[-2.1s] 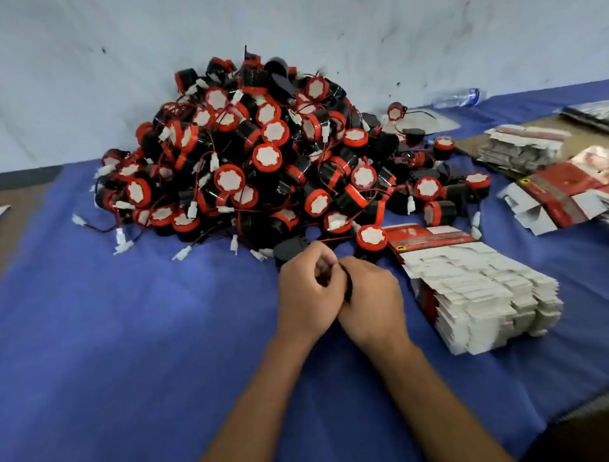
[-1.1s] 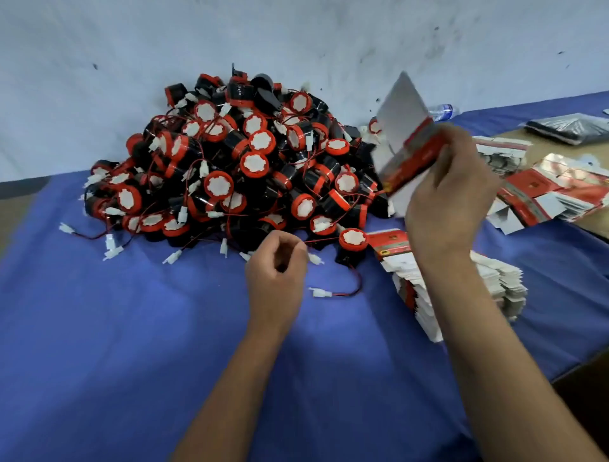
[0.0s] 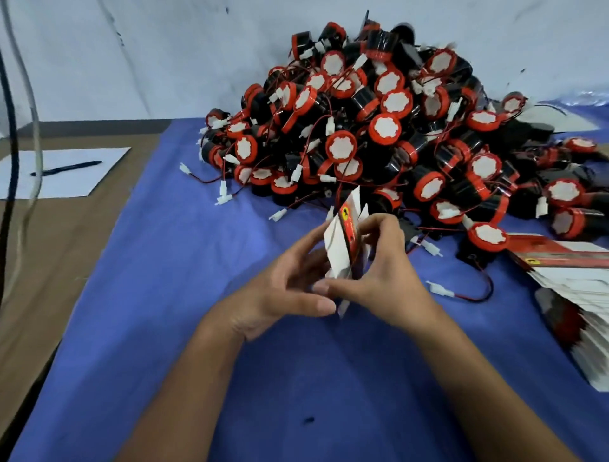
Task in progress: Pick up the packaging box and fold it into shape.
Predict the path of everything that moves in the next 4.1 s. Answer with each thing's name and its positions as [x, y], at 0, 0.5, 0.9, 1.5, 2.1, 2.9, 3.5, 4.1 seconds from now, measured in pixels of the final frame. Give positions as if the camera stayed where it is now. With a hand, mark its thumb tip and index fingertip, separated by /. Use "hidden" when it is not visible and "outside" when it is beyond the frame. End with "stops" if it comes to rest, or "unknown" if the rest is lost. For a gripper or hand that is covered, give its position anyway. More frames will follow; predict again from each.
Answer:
red and white packaging box: [346, 243] [347, 242] [340, 249] [307, 259] [327, 235] [329, 237] [322, 244] [338, 242]
left hand: [344, 307]/[347, 230] [343, 253]/[354, 242] [338, 261]/[339, 242] [306, 239]/[298, 226] [324, 254]/[319, 198] [314, 213]/[328, 202] [304, 218]/[311, 214] [336, 277]/[334, 199]
right hand: [316, 290]/[353, 233] [343, 235]/[341, 238] [334, 243]/[326, 247] [302, 284]/[314, 261] [327, 267]/[330, 238] [332, 252]/[349, 218] [308, 273]/[331, 208] [339, 242]/[337, 231]

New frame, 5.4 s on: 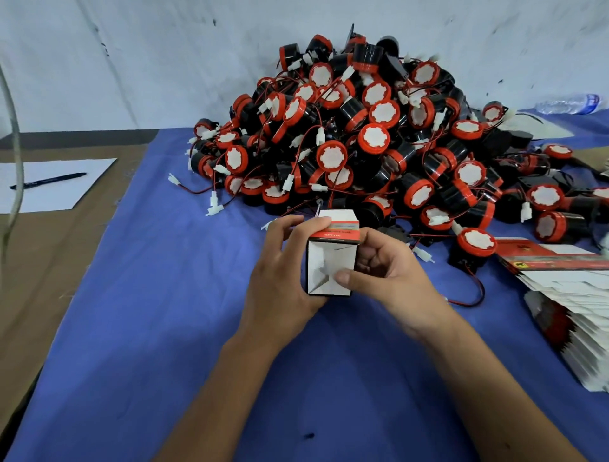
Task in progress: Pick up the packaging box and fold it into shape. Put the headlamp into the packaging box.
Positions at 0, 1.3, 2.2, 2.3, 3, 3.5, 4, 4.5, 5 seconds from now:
red and white packaging box: [332, 257] [327, 266] [320, 261] [316, 261] [326, 286] [319, 272] [315, 258] stops
black and red headlamp: [396, 235] [396, 235] [377, 251] [376, 252] [307, 249] [319, 247] [316, 263] [316, 256] [318, 257]
left hand: [340, 280]/[323, 219] [344, 296]/[325, 222] [301, 255]/[299, 250] [295, 254]/[296, 250] [309, 254]/[315, 245] [300, 246]/[303, 264] [312, 240]/[313, 249] [327, 253]/[312, 244] [330, 271]/[318, 249]
right hand: [334, 271]/[333, 247] [333, 291]/[328, 247] [361, 271]/[372, 228] [353, 260]/[370, 228] [306, 212]/[308, 228] [309, 269]/[315, 230] [336, 264]/[311, 259] [344, 255]/[338, 265] [314, 244]/[319, 243]

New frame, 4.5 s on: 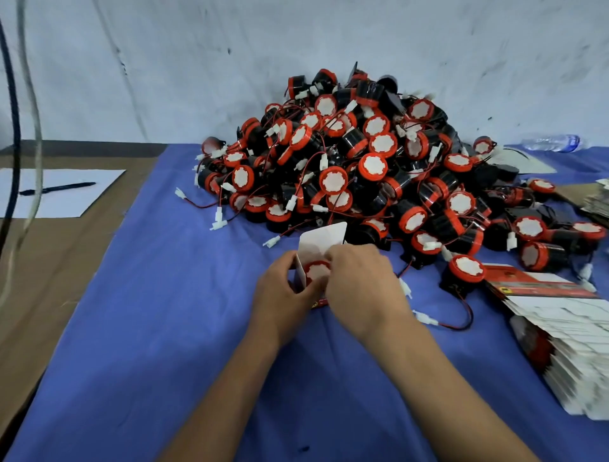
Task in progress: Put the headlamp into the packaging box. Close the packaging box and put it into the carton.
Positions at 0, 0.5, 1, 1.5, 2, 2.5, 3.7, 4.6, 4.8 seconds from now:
red and white packaging box: [316, 271] [315, 275] [324, 274] [319, 273] [316, 262] [322, 273] [330, 271] [332, 286] [331, 294]
left hand: [327, 272]/[313, 262] [329, 288]/[318, 267] [322, 267]/[314, 266] [324, 268]/[310, 256] [317, 275]/[307, 259] [316, 275]/[317, 265] [309, 255]/[324, 264] [323, 273]/[323, 254] [310, 282]/[328, 269]
right hand: [343, 274]/[337, 283] [315, 262]/[320, 262] [335, 267]/[324, 268] [332, 244]/[329, 242] [316, 252]/[314, 247] [315, 264]/[306, 268] [327, 281]/[323, 295] [342, 272]/[333, 248] [348, 286]/[333, 269]

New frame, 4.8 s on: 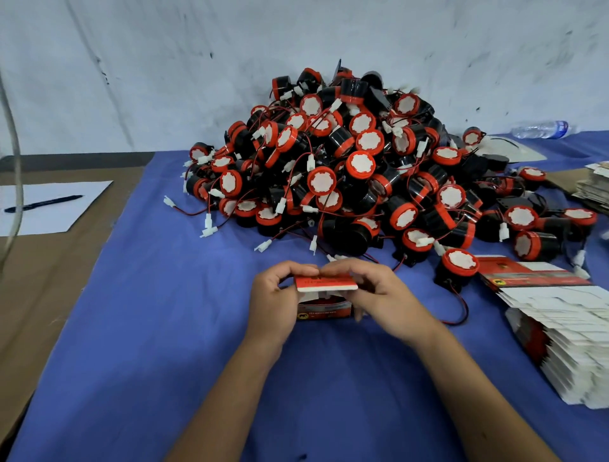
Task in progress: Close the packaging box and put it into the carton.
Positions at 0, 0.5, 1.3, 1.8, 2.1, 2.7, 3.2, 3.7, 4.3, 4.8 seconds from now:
red and white packaging box: [324, 297] [322, 299] [319, 299] [314, 297] [316, 299] [314, 294] [309, 289] outside outside hidden
left hand: [303, 286]/[319, 272] [328, 314]/[317, 283] [321, 320]/[312, 265] [320, 320]/[313, 266] [307, 298]/[300, 283] [306, 306]/[303, 295] [298, 307]/[301, 300] [574, 285]/[588, 280] outside outside
right hand: [340, 288]/[324, 271] [324, 311]/[321, 282] [309, 322]/[302, 276] [320, 299]/[300, 276] [326, 299]/[307, 276] [335, 300]/[329, 290] [321, 307]/[312, 293] outside outside outside

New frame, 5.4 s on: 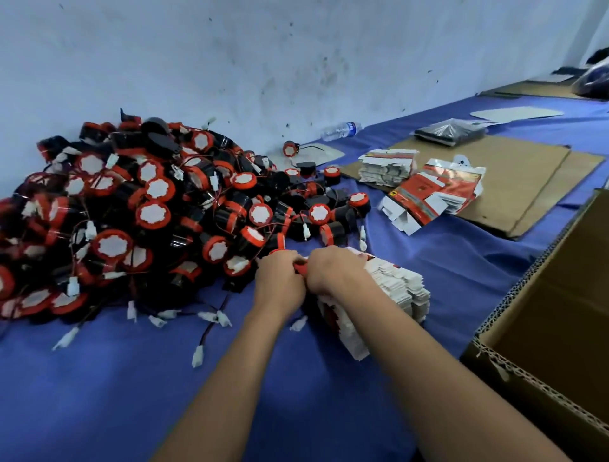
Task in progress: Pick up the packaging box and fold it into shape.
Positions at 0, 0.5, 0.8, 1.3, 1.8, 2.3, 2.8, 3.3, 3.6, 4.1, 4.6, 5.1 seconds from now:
red and white packaging box: [303, 267] [233, 225] [86, 372] [88, 357] [101, 351] [83, 372] [74, 375] [56, 377] [62, 365] [86, 351] [78, 344] [96, 331]
left hand: [296, 275]/[299, 285] [193, 247]/[207, 244] [49, 356]/[55, 343] [74, 377]/[89, 333] [82, 377]/[82, 339] [66, 364]/[72, 344] [89, 385]/[87, 314] [53, 349]/[58, 317] [66, 363]/[77, 320] [52, 339]/[71, 311] [46, 340]/[62, 306] [94, 347]/[111, 318]
right hand: [316, 278]/[317, 278] [272, 192]/[260, 217] [91, 417]/[78, 330] [76, 355]/[120, 329] [107, 320]/[117, 343] [72, 356]/[107, 360] [54, 369]/[65, 360] [40, 434]/[48, 362] [60, 397]/[67, 347] [91, 372]/[90, 321] [64, 375]/[89, 307] [97, 311]/[92, 305]

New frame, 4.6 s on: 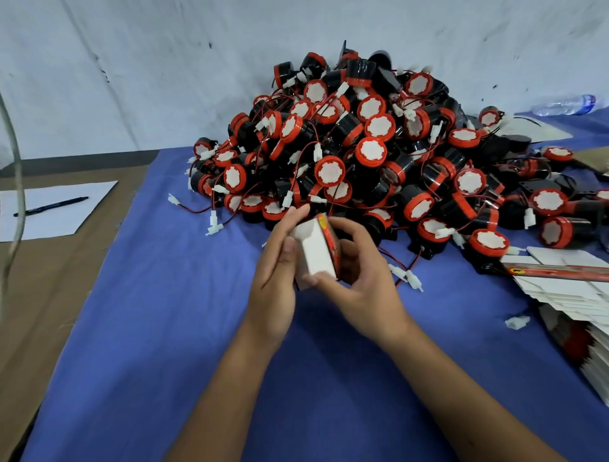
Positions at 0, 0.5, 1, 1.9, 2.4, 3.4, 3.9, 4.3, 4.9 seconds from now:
red and white packaging box: [316, 250] [334, 244] [328, 250] [323, 258] [332, 254] [333, 268] [348, 269] [338, 265] [340, 274]
left hand: [296, 236]/[309, 211] [334, 258]/[349, 238] [333, 253]/[331, 222] [335, 285]/[314, 222] [342, 284]/[321, 223] [322, 266]/[323, 236] [335, 259]/[332, 232] [318, 249]/[326, 237] [313, 249]/[331, 236]
right hand: [306, 272]/[328, 220] [354, 226]/[325, 220] [346, 236]/[309, 233] [326, 260]/[317, 232] [331, 260]/[328, 233] [329, 281]/[336, 266] [343, 284]/[330, 265] [341, 280]/[331, 249] [347, 288]/[322, 251]

